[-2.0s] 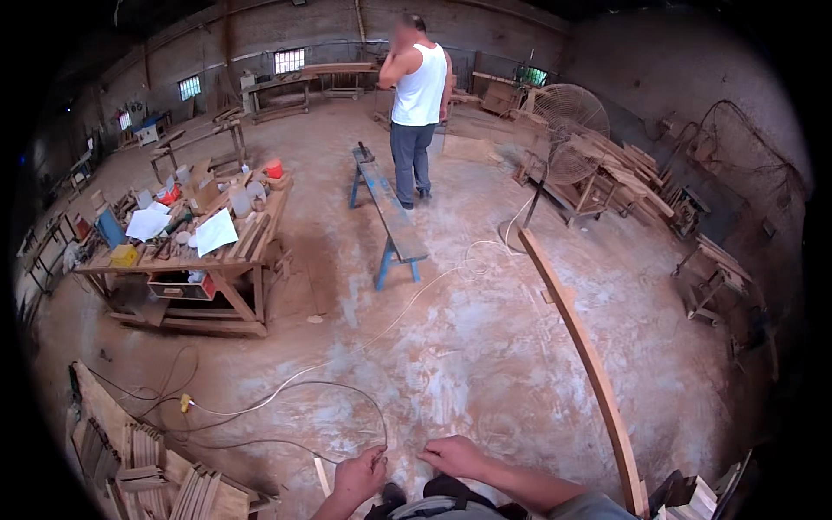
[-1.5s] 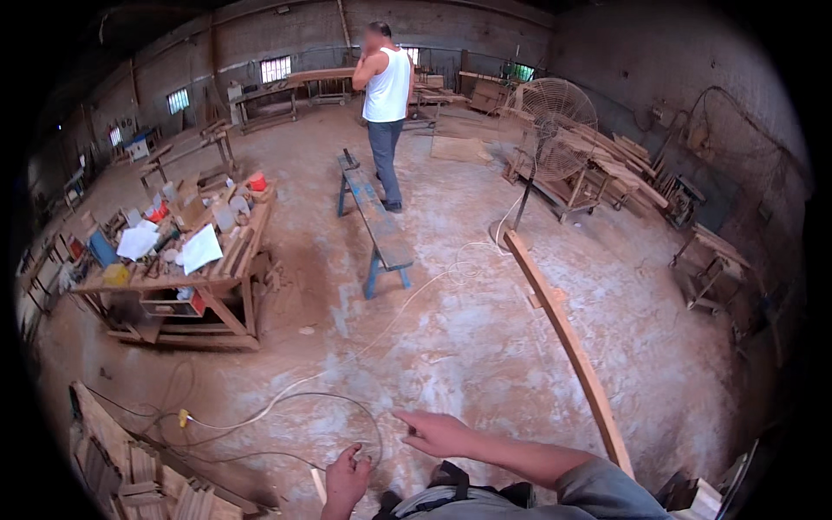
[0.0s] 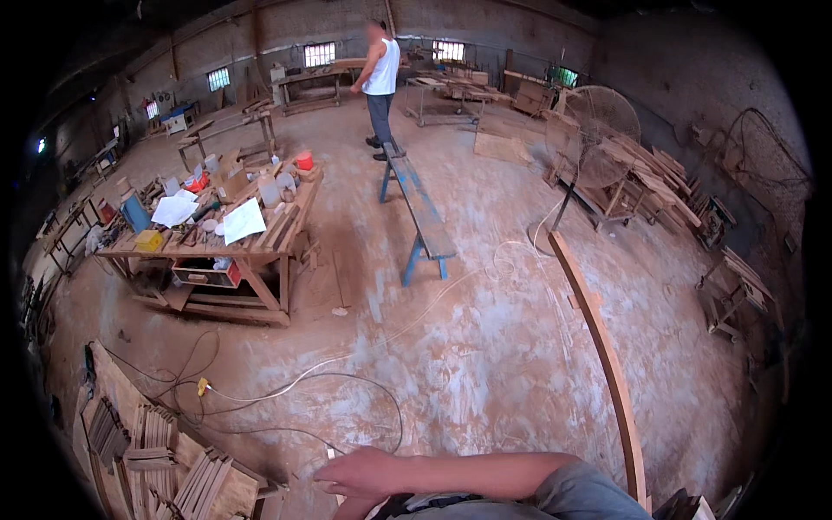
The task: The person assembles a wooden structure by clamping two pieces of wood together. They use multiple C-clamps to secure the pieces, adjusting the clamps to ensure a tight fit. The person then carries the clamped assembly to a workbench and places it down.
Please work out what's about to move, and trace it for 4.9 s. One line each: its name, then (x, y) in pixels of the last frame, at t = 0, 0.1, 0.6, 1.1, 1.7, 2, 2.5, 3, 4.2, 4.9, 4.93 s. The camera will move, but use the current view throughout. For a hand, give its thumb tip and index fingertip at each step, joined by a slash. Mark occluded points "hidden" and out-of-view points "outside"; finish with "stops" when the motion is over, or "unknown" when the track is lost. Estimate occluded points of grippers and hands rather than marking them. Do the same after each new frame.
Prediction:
left hand: (393, 485)/(388, 473) (392, 477)/(388, 464) (387, 459)/(358, 431) (400, 440)/(361, 406) (434, 436)/(403, 409) (413, 428)/(390, 407) (279, 391)/(278, 384) (277, 291)/(299, 285) (284, 300)/(307, 294) (283, 287)/(306, 276) (286, 285)/(309, 275)
right hand: (332, 488)/(328, 478) (368, 481)/(366, 474) (402, 421)/(395, 385) (424, 436)/(414, 420) (473, 437)/(465, 413) (497, 317)/(496, 277) (392, 340)/(369, 327) (362, 309)/(358, 311) (348, 310)/(350, 317) (349, 214)/(344, 212) (354, 243)/(350, 242)

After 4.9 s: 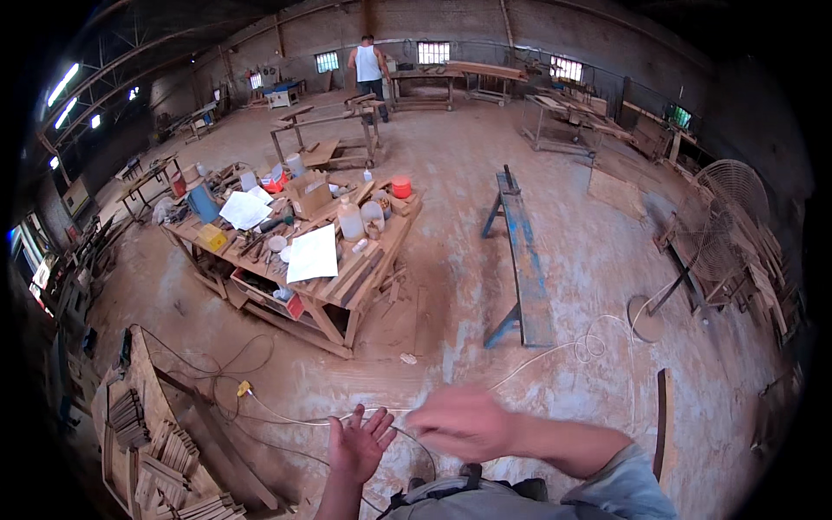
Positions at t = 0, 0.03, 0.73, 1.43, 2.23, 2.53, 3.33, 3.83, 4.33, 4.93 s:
left hand: (330, 417)/(361, 410) (333, 415)/(365, 408) (433, 427)/(438, 424) (453, 382)/(451, 388) (443, 233)/(444, 238) (449, 193)/(448, 200) (443, 138)/(441, 143) (432, 163)/(427, 166) (455, 145)/(455, 151) (451, 112)/(447, 115)
right hand: (422, 441)/(417, 425) (424, 447)/(420, 434) (505, 458)/(504, 455) (505, 400)/(504, 399) (492, 256)/(493, 260) (490, 213)/(490, 218) (508, 170)/(510, 172) (494, 145)/(496, 149) (484, 125)/(484, 127) (507, 134)/(509, 135)

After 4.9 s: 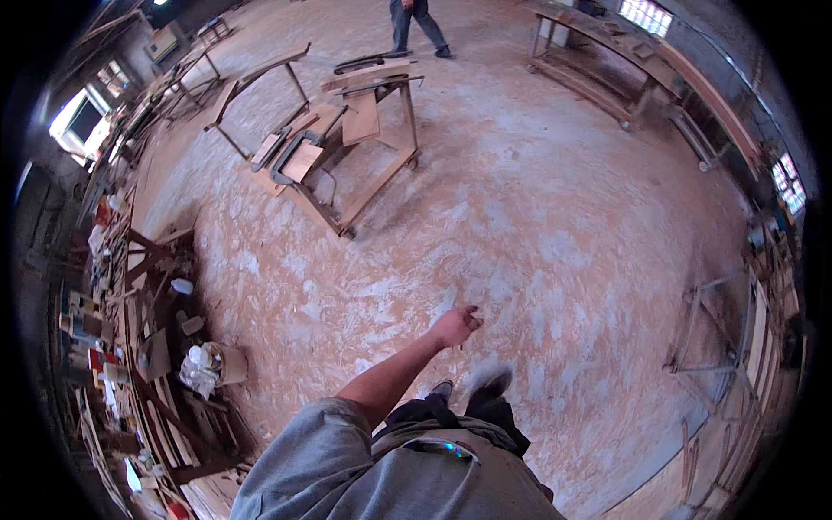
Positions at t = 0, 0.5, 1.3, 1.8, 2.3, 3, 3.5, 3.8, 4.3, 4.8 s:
left hand: (477, 325)/(470, 313) (397, 380)/(387, 387) (452, 229)/(440, 236) (445, 161)/(432, 164) (402, 87)/(393, 89) (370, 74)/(360, 78) (367, 75)/(362, 78) (380, 67)/(370, 68) (377, 46)/(365, 37) (377, 29)/(367, 24)
right hand: (537, 480)/(535, 483) (604, 351)/(600, 355) (603, 283)/(604, 286) (583, 211)/(582, 217) (570, 135)/(570, 139) (526, 100)/(529, 106) (512, 87)/(513, 91) (517, 89)/(518, 92) (524, 93)/(524, 97) (504, 69)/(504, 73)

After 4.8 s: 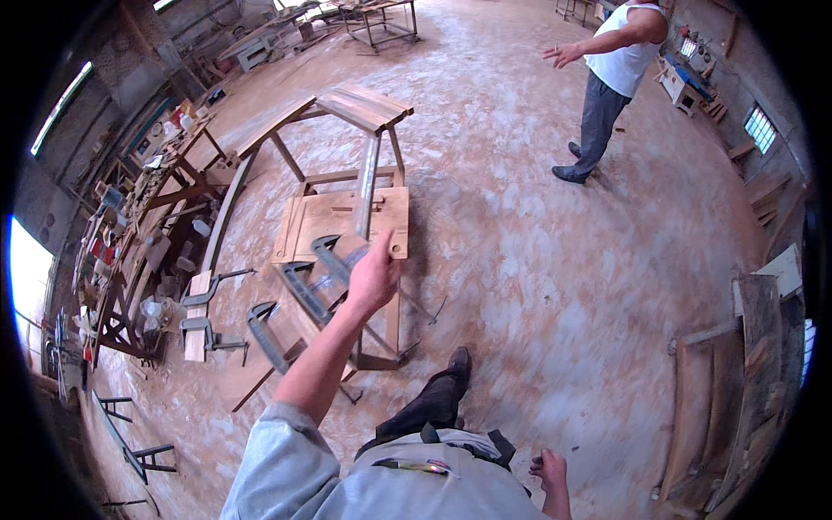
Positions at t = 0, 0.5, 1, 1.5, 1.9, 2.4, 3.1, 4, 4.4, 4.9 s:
left hand: (387, 257)/(382, 227) (334, 145)/(331, 140) (425, 251)/(422, 250) (385, 172)/(377, 171) (444, 245)/(430, 244) (424, 274)/(411, 274) (471, 310)/(462, 305) (490, 476)/(489, 449) (467, 488)/(473, 463) (471, 462)/(473, 448)
right hand: (546, 451)/(540, 454) (594, 374)/(589, 378) (582, 286)/(581, 295) (576, 235)/(575, 242) (591, 242)/(593, 247) (570, 236)/(573, 242) (584, 284)/(585, 291) (615, 399)/(599, 395) (607, 431)/(588, 421) (608, 425)/(596, 416)

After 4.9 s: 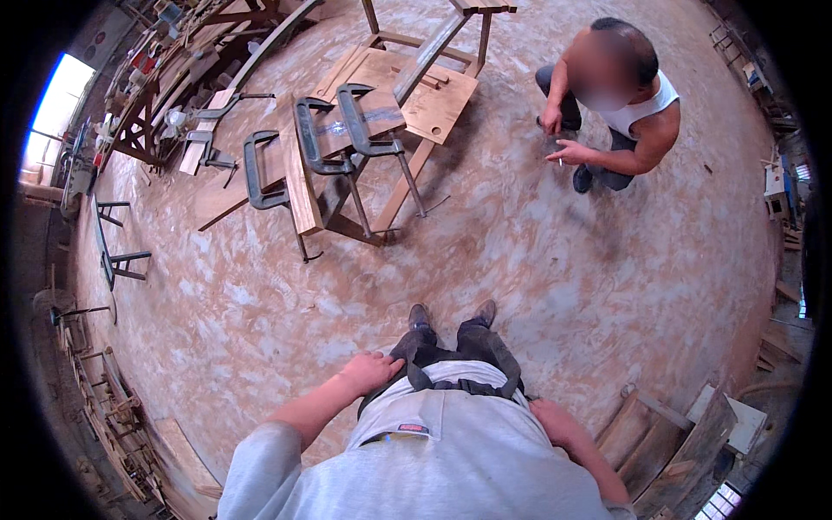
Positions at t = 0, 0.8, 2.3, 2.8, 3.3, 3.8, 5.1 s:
wooden pieces held together with three C-clamps: (307, 156) (307, 156) (307, 156) (307, 156) (307, 156) (308, 149) (322, 163)
left hand: (388, 377)/(397, 363) (415, 383)/(417, 375) (436, 380)/(439, 367) (400, 355)/(397, 324) (364, 223)/(348, 216) (369, 219)/(371, 225) (367, 246)/(368, 254)
right hand: (527, 427)/(523, 410) (562, 413)/(552, 399) (577, 396)/(566, 381) (568, 355)/(562, 337) (438, 159)/(437, 156) (406, 118)/(398, 126) (411, 140)/(408, 145)

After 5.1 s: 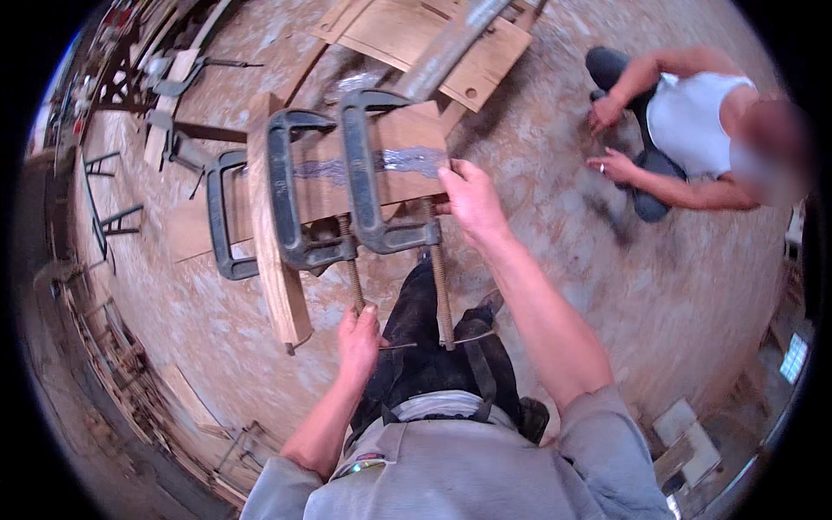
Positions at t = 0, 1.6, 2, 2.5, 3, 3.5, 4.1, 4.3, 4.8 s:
wooden pieces held together with three C-clamps: (309, 182) (264, 145) (272, 147) (265, 143) (273, 126) (271, 124) (262, 135) (266, 128) (277, 127)
left hand: (371, 302)/(373, 306) (151, 221)/(193, 178) (152, 205)/(197, 173) (119, 151)/(168, 144) (132, 100)/(168, 102) (125, 83)/(170, 95) (118, 62)/(169, 79) (112, 79)/(163, 88) (103, 121)/(162, 117)
right hand: (445, 163)/(439, 162) (547, 335)/(546, 327) (559, 335)/(556, 329) (560, 341)/(558, 333) (561, 350)/(557, 344) (559, 356)/(555, 351) (554, 354)/(549, 352) (545, 342)/(540, 339) (449, 147)/(457, 129)

